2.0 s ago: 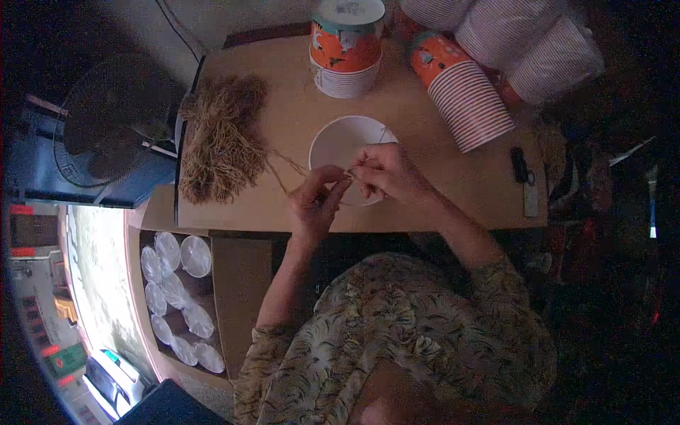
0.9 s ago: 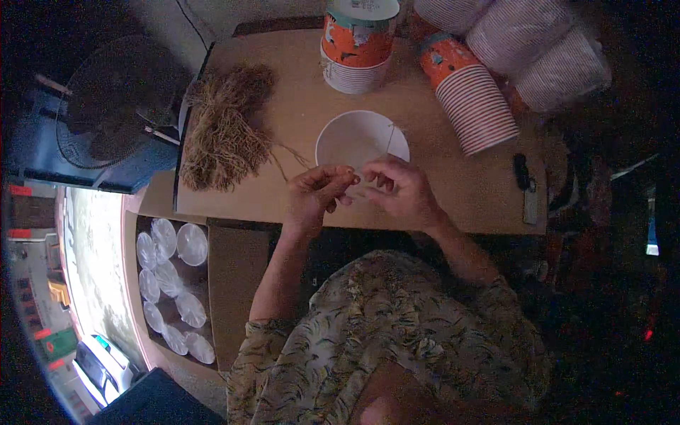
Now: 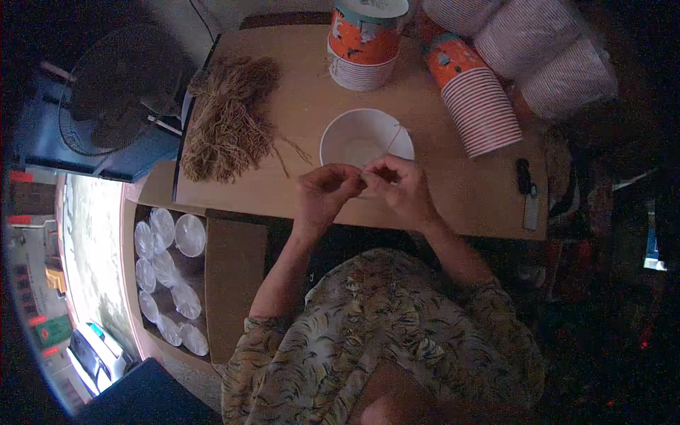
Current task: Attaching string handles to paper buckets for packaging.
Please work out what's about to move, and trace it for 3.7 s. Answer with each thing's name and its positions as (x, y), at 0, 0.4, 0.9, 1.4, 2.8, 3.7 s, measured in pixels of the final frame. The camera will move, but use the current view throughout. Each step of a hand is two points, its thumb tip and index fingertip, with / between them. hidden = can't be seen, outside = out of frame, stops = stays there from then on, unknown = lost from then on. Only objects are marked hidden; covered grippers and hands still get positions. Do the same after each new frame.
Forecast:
right hand: (368, 174)/(369, 172) (368, 173)/(367, 173) (369, 165)/(364, 165) (369, 179)/(366, 175) (372, 167)/(372, 174) (375, 156)/(373, 154)

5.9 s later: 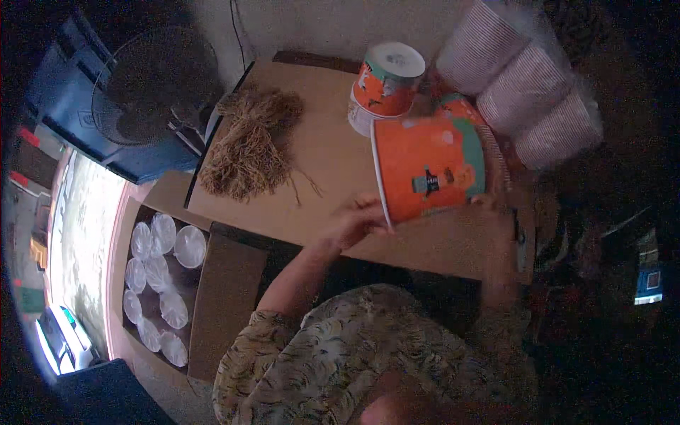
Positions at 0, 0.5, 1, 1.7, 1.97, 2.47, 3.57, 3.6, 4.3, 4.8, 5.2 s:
orange paper bucket with white inside: (427, 170) (429, 47) (389, 74) stops
orange paper bucket with white inside: hidden hidden hidden hidden (480, 186) (491, 195) (380, 168) stops
piece of jute string: (309, 178) (309, 178) (309, 178) (309, 178) (309, 178) hidden (294, 172) (292, 174) (292, 193) (374, 235) (351, 227)
left hand: (380, 204)/(390, 201) (346, 54)/(354, 49) (342, 85)/(341, 84) (419, 178)/(422, 176) (474, 182)/(478, 173) (487, 197)/(492, 180) (310, 183)/(309, 183) (309, 183)/(308, 183) (298, 219)/(296, 209) (389, 264)/(390, 264) (377, 234)/(376, 223)
right hand: (520, 215)/(514, 138) (444, 31)/(453, 19) (379, 55)/(412, 37) (470, 174)/(477, 166) (492, 187)/(489, 186) (494, 199)/(488, 197) (380, 218)/(382, 204) (379, 223)/(381, 211) (358, 235)/(353, 227) (392, 221)/(364, 236) (391, 238)/(386, 237)

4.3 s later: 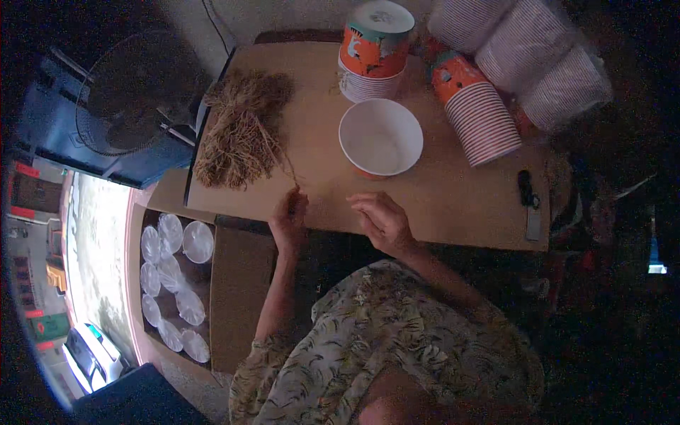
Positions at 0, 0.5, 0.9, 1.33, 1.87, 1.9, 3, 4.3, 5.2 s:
orange paper bucket with white inside: (380, 138) (380, 138) (380, 138) (380, 138) (387, 145) (392, 151) (374, 144) (378, 151) (394, 202)
piece of jute string: (292, 173) (383, 209) (362, 200) (381, 194) hidden hidden (420, 163) (440, 153) (445, 182)
left hand: (301, 200)/(299, 190) (399, 240)/(401, 240) (385, 209)/(383, 197) (388, 203)/(382, 191) (382, 174)/(385, 164) (379, 172)/(382, 164) (369, 185)/(372, 175) (351, 129)/(357, 112) (390, 166)/(387, 165)
right hand: (364, 212)/(358, 203) (399, 193)/(372, 211) (400, 212)/(394, 211) (413, 209)/(412, 207) (511, 203)/(515, 193) (514, 201)/(519, 191) (431, 169)/(428, 168) (438, 160)/(435, 150) (445, 186)/(440, 184)

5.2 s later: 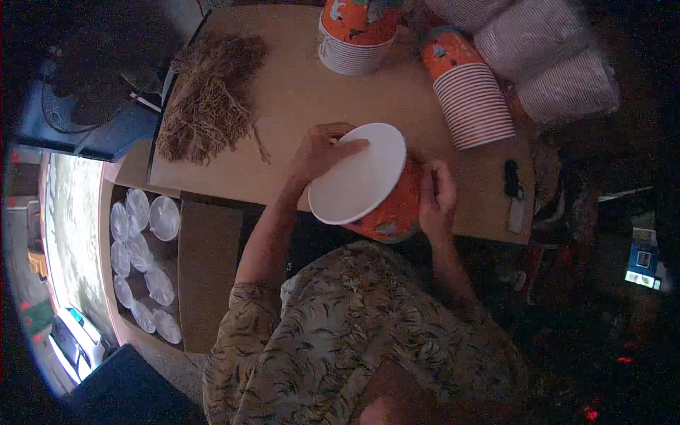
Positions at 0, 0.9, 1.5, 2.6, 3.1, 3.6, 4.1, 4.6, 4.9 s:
orange paper bucket with white inside: (367, 181) (372, 251) (358, 291) (352, 183) (357, 141) stops
piece of jute string: (427, 168) (425, 209) (402, 211) (413, 161) hidden hidden hidden hidden (406, 139)
left hand: (364, 142)/(361, 141) (360, 213)/(361, 203) (342, 257)/(343, 248) (334, 134)/(330, 129) outside unknown
right hand: (426, 170)/(420, 166) (423, 212)/(414, 203) (396, 242)/(388, 237) (420, 160)/(410, 157) (368, 106)/(363, 109) (379, 132)/(375, 136) (383, 174)/(380, 182) (395, 143)/(399, 147) (406, 133)/(405, 139)

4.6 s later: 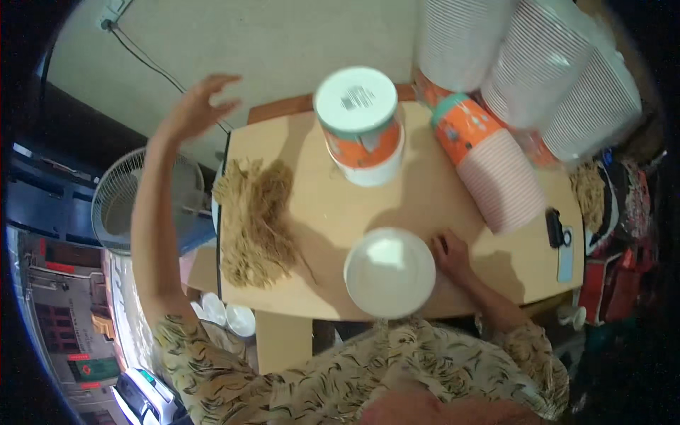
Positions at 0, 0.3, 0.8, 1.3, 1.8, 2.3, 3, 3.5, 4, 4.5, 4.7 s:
orange paper bucket with white inside: (389, 272) (389, 272) (389, 272) (389, 272) (389, 272) (389, 272) (383, 278) (402, 290) (408, 292) (409, 286) (400, 275)
piece of jute string: hidden (442, 234) (436, 335) (429, 337) (428, 339) (422, 338) (417, 307) (415, 318) (416, 317) (413, 314) (410, 303)
left hand: (237, 101)/(239, 78) (313, 277)/(316, 262) (433, 357)/(426, 324) (425, 345)/(428, 333) (415, 341)/(415, 339) (413, 345)/(414, 343) (376, 320)/(380, 316) (385, 334)/(394, 324) (391, 335)/(398, 325) (391, 327)/(396, 321) (393, 318)/(403, 310)
right hand: (433, 239)/(438, 240) (440, 230)/(441, 234) (439, 341)/(440, 341) (433, 340)/(432, 341) (432, 348)/(431, 343) (426, 340)/(425, 336) (422, 307)/(421, 306) (417, 319)/(420, 317) (417, 317)/(420, 315) (413, 317)/(416, 312) (414, 303)/(419, 299)

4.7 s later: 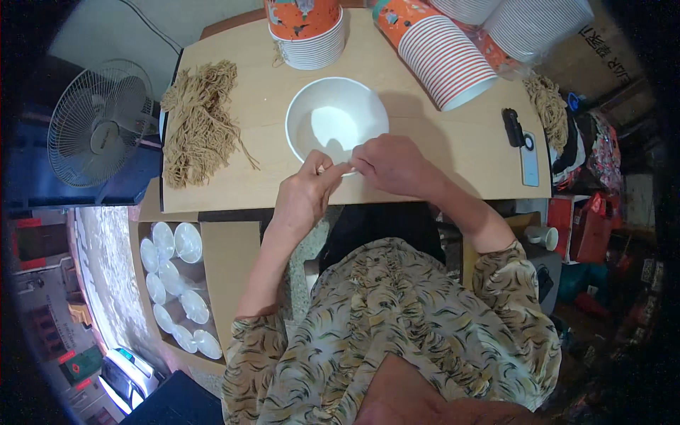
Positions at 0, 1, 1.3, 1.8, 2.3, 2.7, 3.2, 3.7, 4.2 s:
orange paper bucket with white inside: (337, 125) (324, 120) (316, 111) stops
piece of jute string: (353, 166) (366, 177) (368, 158) (375, 147) (377, 148) (380, 144) (374, 142) (360, 145) (354, 148)
left hand: (333, 181)/(343, 168) (324, 172)/(336, 162) (335, 156)/(342, 132) (361, 140)/(361, 159) (364, 140)/(366, 157) (368, 150)/(374, 153) (361, 152)/(365, 148) (356, 153)/(356, 141) (338, 146)/(343, 144)
right hand: (356, 163)/(363, 163) (377, 181)/(382, 184) (380, 173)/(384, 172) (394, 135)/(384, 133) (388, 153)/(386, 150) (393, 140)/(390, 142) (385, 134)/(384, 136) (367, 144)/(366, 147) (368, 147)/(365, 143)

